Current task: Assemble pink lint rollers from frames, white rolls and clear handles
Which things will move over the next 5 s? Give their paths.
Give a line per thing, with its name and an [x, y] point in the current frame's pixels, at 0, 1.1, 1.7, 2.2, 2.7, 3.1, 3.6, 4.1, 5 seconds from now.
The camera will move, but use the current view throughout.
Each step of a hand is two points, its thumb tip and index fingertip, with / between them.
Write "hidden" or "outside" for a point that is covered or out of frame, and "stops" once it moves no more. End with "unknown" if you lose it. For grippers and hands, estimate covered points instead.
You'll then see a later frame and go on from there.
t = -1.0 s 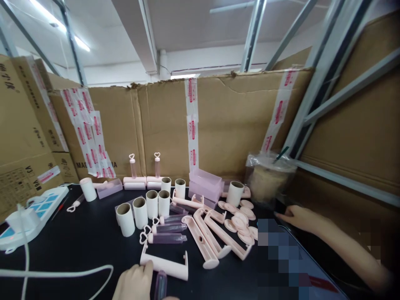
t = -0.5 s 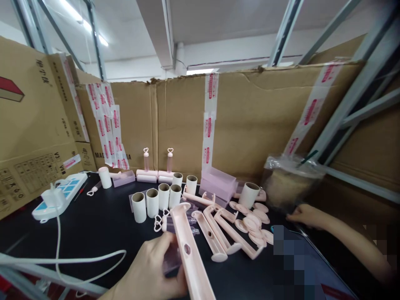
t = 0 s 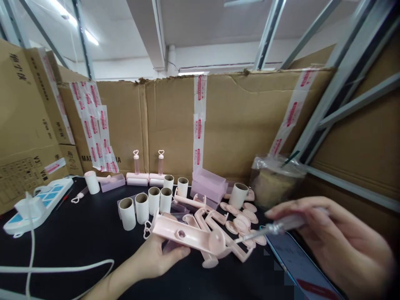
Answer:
pink roller frame: [186, 236] [195, 267] [190, 263] [186, 263] [185, 262] [184, 263] [184, 256] [187, 258] [183, 260]
clear handle with heart loop: [169, 247] [172, 263] [170, 264] [168, 261] [167, 260] [166, 261] [168, 255] [168, 256] [165, 259]
clear-handled screwdriver: [280, 226] [232, 243] [231, 245] [222, 243] [215, 242] [212, 243] [211, 240] [220, 240] [211, 244]
left hand: [187, 247]/[182, 235] [191, 274]/[193, 264] [188, 275]/[190, 262] [192, 281]/[183, 268] [191, 283]/[188, 262] [190, 287]/[189, 261] [188, 273]/[188, 254] [187, 271]/[184, 261] [187, 277]/[183, 264]
right hand: [305, 203]/[293, 209] [238, 229]/[237, 238] [231, 240]/[227, 238] [221, 231]/[216, 244] [217, 229]/[213, 240] [216, 227]/[212, 239] [215, 226]/[212, 236] [221, 234]/[219, 238] [215, 234]/[212, 240]

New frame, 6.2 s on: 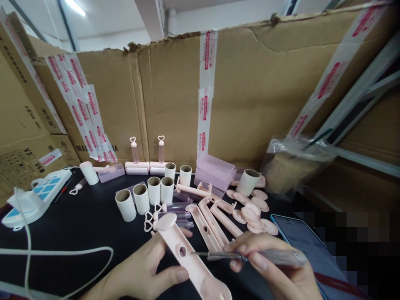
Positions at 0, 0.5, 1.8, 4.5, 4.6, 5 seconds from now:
pink roller frame: [189, 257] [189, 261] [183, 266] [214, 212] stops
clear handle with heart loop: hidden hidden [162, 264] [169, 233] stops
clear-handled screwdriver: [250, 256] [245, 256] [219, 248] hidden hidden hidden
left hand: [180, 273]/[186, 241] [187, 276]/[191, 253] [191, 299]/[184, 268] [168, 243]/[177, 230] [169, 245]/[178, 230] [165, 247]/[175, 235]
right hand: [251, 249]/[244, 251] [242, 253]/[238, 253] [221, 240]/[217, 243] [295, 200]/[293, 199] [304, 199]/[299, 200] [179, 146]/[179, 145]

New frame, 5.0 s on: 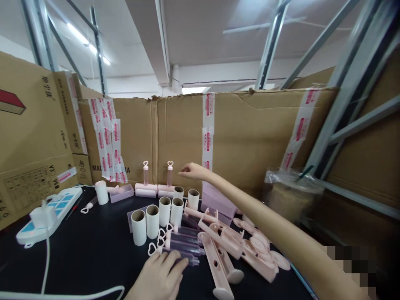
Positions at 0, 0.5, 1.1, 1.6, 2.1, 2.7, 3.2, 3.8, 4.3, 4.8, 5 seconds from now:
pink roller frame with clear handle: [168, 189] [168, 177] [200, 248] [202, 281] [189, 262] [188, 259] [191, 265] [200, 258] outside hidden hidden
translucent purple roller cover: [166, 194] [167, 182] [205, 227] [220, 282] [278, 213] [229, 188] stops
white lint roll: hidden hidden [206, 229] [221, 284] [208, 260] [207, 255] [208, 257] [202, 238] [190, 275] outside outside
left hand: [179, 270]/[187, 259] [179, 273]/[188, 260] [186, 229]/[192, 226] [208, 270]/[201, 268] [188, 238]/[186, 229] [187, 235]/[184, 224] [186, 240]/[187, 229] [188, 244]/[179, 222] outside/[197, 270] outside/[204, 296] outside/[213, 297]
right hand: [186, 172]/[186, 171] [171, 164]/[171, 162] outside/[206, 295] [225, 271]/[204, 231] [299, 187]/[279, 175] [235, 184]/[232, 181] unknown

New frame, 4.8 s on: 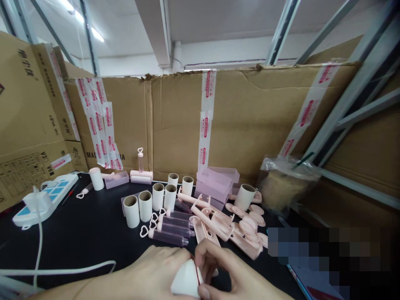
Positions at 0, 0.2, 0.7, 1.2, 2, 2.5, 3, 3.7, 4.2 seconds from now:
pink roller frame with clear handle: hidden hidden hidden hidden [173, 256] [160, 274] [170, 272] stops
white lint roll: [186, 280] [187, 281] [191, 288] [189, 280] [153, 211] [129, 222] [187, 231] [181, 232] [169, 221]
pink round end cap: hidden hidden hidden hidden [153, 190] [115, 202] [200, 232] [218, 240] [251, 224]
left hand: outside/[191, 272] outside/[199, 273] outside/[193, 291] outside/[194, 290] [163, 200]/[163, 194] [124, 210]/[127, 196] [186, 237]/[194, 213] [179, 237]/[187, 220] [174, 221]/[171, 205]
right hand: [204, 288]/[200, 272] [207, 289]/[200, 271] [211, 297]/[202, 277] [204, 285]/[200, 273] [200, 256]/[188, 239] [183, 288]/[183, 278] [204, 235]/[197, 214] [223, 238]/[210, 222] [251, 222]/[248, 222]

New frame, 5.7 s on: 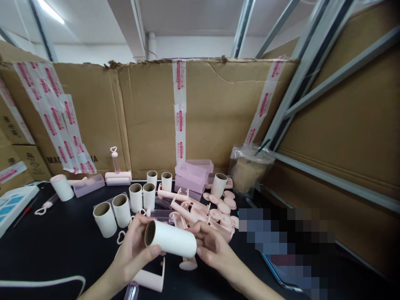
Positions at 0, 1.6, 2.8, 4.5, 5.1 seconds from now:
pink roller frame with clear handle: [146, 280] [146, 280] [146, 280] [148, 213] [159, 222]
white lint roll: [171, 239] [175, 244] [83, 213] stops
pink round end cap: [196, 245] [203, 252] [225, 198] hidden hidden
left hand: [158, 243]/[154, 226] [158, 248]/[153, 228] [85, 204]/[67, 190] [150, 228]/[149, 219] [155, 232]/[157, 227]
right hand: [190, 249]/[192, 238] [202, 254]/[196, 239] [218, 195]/[218, 198] unknown

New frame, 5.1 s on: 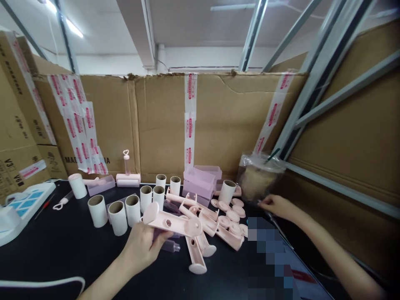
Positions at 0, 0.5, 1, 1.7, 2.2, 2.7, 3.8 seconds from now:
clear-handled screwdriver: hidden [237, 220] [227, 231] [215, 234] [214, 234] [210, 236] [209, 241]
pink roller frame with clear handle: [171, 223] [172, 235] [180, 239] [182, 254] [181, 255] [179, 258] [180, 266]
left hand: [167, 231]/[168, 228] [172, 246]/[166, 225] [178, 248]/[178, 242] [179, 260]/[174, 257] [179, 261]/[175, 259] [183, 268]/[180, 262] [187, 283]/[181, 272]
right hand: [265, 186]/[268, 196] [259, 203]/[242, 200] [236, 228]/[232, 224] [223, 227]/[219, 226] [223, 227]/[219, 226] [218, 227]/[214, 229] [219, 229]/[216, 233]

